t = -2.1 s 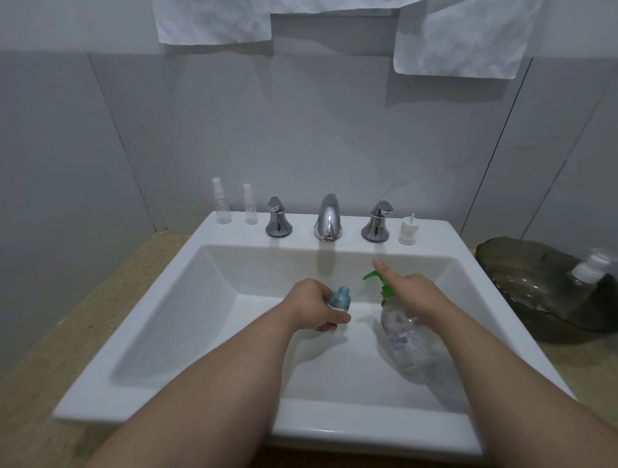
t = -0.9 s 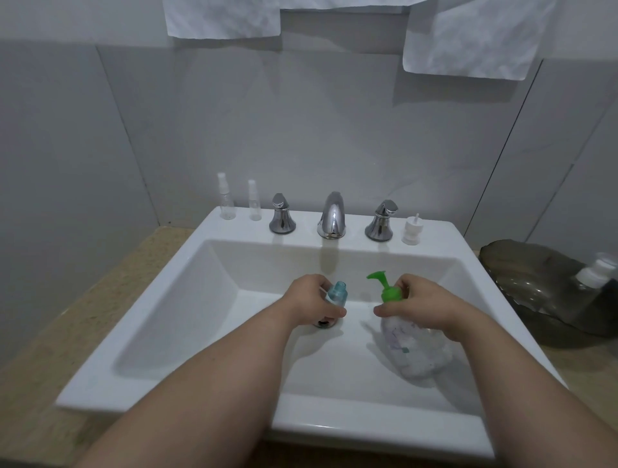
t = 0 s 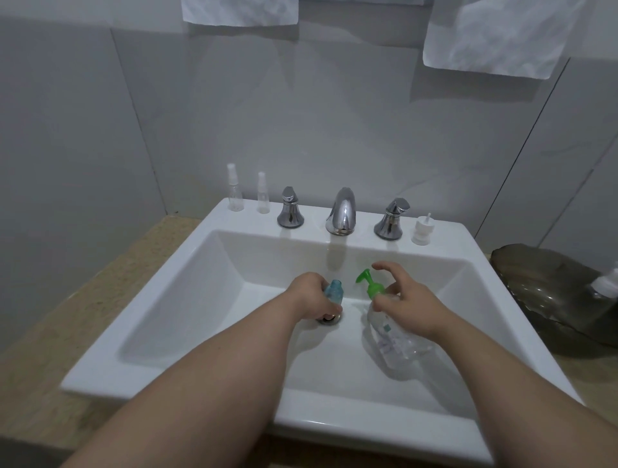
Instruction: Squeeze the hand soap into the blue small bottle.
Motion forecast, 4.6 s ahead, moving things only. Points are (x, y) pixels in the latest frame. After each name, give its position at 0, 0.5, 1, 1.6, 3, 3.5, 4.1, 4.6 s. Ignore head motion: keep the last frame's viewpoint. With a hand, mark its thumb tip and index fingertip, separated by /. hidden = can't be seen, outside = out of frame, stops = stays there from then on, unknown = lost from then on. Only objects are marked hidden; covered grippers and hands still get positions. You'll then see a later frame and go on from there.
clear soap bottle with green pump: (394, 333) (387, 338) (389, 345) (404, 345) (399, 341) (395, 342) stops
small blue bottle: (332, 296) (335, 302) (340, 301) (350, 300) (354, 295) (352, 292) (351, 294) (352, 299)
left hand: (339, 311)/(327, 301) (340, 319)/(331, 305) (346, 314)/(340, 295) (354, 315)/(349, 296) (356, 315)/(352, 295) (355, 309)/(350, 292) (355, 311)/(350, 293) (356, 317)/(352, 296)
right hand: (375, 298)/(368, 267) (350, 317)/(348, 258) (356, 310)/(347, 266) (377, 266)/(381, 277) (375, 258)/(381, 304) (381, 261)/(376, 297) (378, 268)/(378, 301) (378, 274)/(376, 297)

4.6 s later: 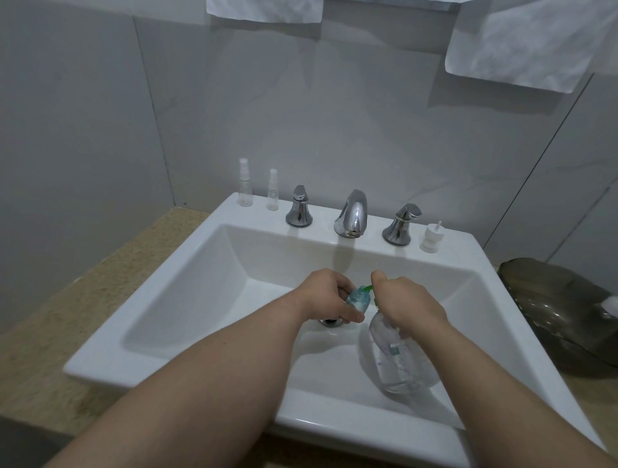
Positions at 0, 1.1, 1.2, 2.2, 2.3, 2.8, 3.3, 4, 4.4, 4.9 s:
right hand: (385, 278)/(382, 302) (384, 277)/(382, 304) (383, 277)/(382, 304) (384, 276)/(383, 302) (384, 275)/(383, 303) (383, 274)/(384, 304) (364, 311)/(386, 305) (362, 308)/(365, 270) (357, 305)/(364, 273) (355, 303)/(363, 276)

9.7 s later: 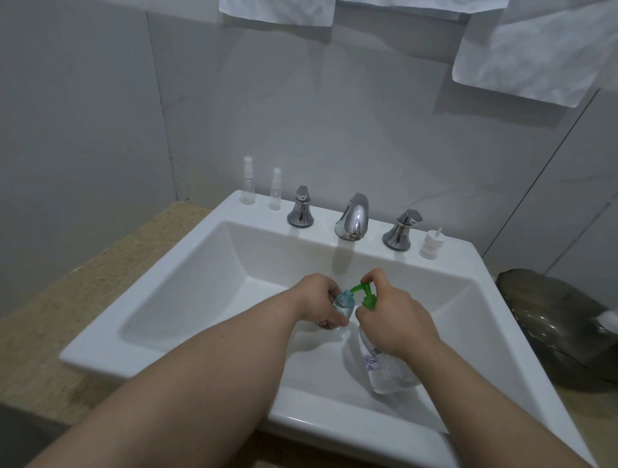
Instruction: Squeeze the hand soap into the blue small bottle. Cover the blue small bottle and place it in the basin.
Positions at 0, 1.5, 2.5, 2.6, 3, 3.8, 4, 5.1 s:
clear soap bottle with green pump: (383, 357) (404, 314) stops
small blue bottle: (343, 307) (369, 287) (390, 299) (390, 298) (390, 300) (389, 296) (389, 293) (390, 287)
white pump cap: (432, 245) (432, 245) (426, 261) (425, 262) (408, 271) (419, 272) (414, 272) (411, 271)
left hand: (344, 326)/(339, 305) (375, 305)/(369, 287) (393, 320)/(392, 299) (394, 320)/(392, 298) (394, 316)/(394, 299) (395, 313)/(395, 294) (397, 311)/(395, 292) (397, 302)/(395, 292)
right hand: (365, 304)/(364, 282) (432, 251)/(459, 240) (417, 282)/(429, 245) (422, 279)/(427, 244) (405, 285)/(401, 251) (393, 265)/(409, 251) (398, 264)/(414, 241) (406, 258)/(411, 258)

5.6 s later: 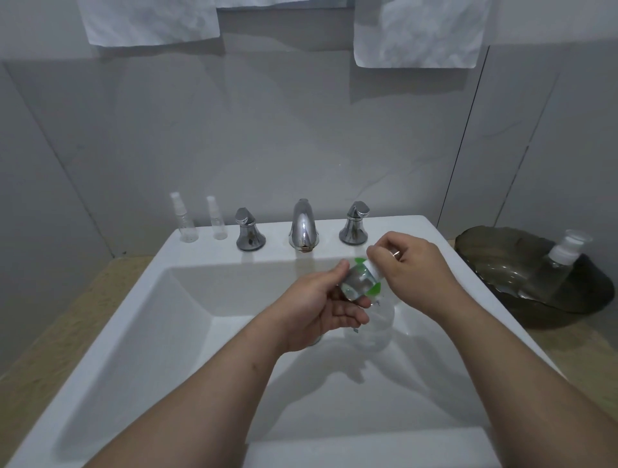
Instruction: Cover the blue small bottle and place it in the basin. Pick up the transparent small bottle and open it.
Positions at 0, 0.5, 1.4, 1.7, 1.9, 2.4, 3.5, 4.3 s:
small blue bottle: (358, 283) (360, 284) (478, 230) (483, 259) (486, 275) hidden (493, 272) (493, 272)
white pump cap: (379, 262) (376, 270) (496, 204) hidden hidden hidden (499, 250) (499, 250)
left hand: (347, 260)/(368, 287) (354, 271)/(365, 284) (363, 280)/(355, 275) (360, 285)/(352, 287) (361, 286)/(353, 289) (351, 300)/(336, 311) (210, 206)/(199, 182) (254, 224)/(275, 222)
right hand: (372, 246)/(374, 261) (372, 255)/(381, 268) (485, 206)/(500, 190) (503, 246)/(507, 229) (498, 253)/(503, 238) (451, 190)/(431, 191) (353, 251)/(339, 259) (362, 252)/(348, 259)

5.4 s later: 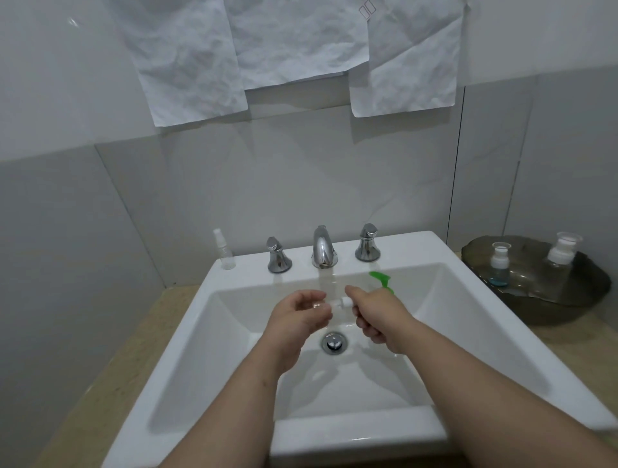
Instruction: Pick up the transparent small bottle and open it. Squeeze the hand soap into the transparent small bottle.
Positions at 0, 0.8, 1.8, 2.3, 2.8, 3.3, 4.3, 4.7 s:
clear soap bottle with green pump: (387, 291) (387, 291) (387, 291) (387, 291) (387, 291) (387, 291) (402, 302) (377, 298)
small transparent bottle: (324, 305) (328, 307) (319, 310) (342, 309) (335, 309) (338, 308) (359, 307) (352, 312)
slim white spray cap: (348, 302) (353, 307) (391, 254) (431, 252) (402, 243) stops
left hand: (328, 310)/(325, 301) (319, 294)/(319, 309) (312, 294)/(316, 305) (337, 311)/(336, 311) (339, 314)/(330, 310) (340, 316)/(331, 308) (352, 328)/(351, 319) (345, 339)/(346, 325)
right hand: (348, 290)/(357, 311) (343, 288)/(341, 304) (391, 245)/(379, 249) (424, 239)/(421, 243) (403, 241)/(401, 243) (417, 242)/(414, 245) (383, 317)/(394, 295) (377, 292)/(383, 302)

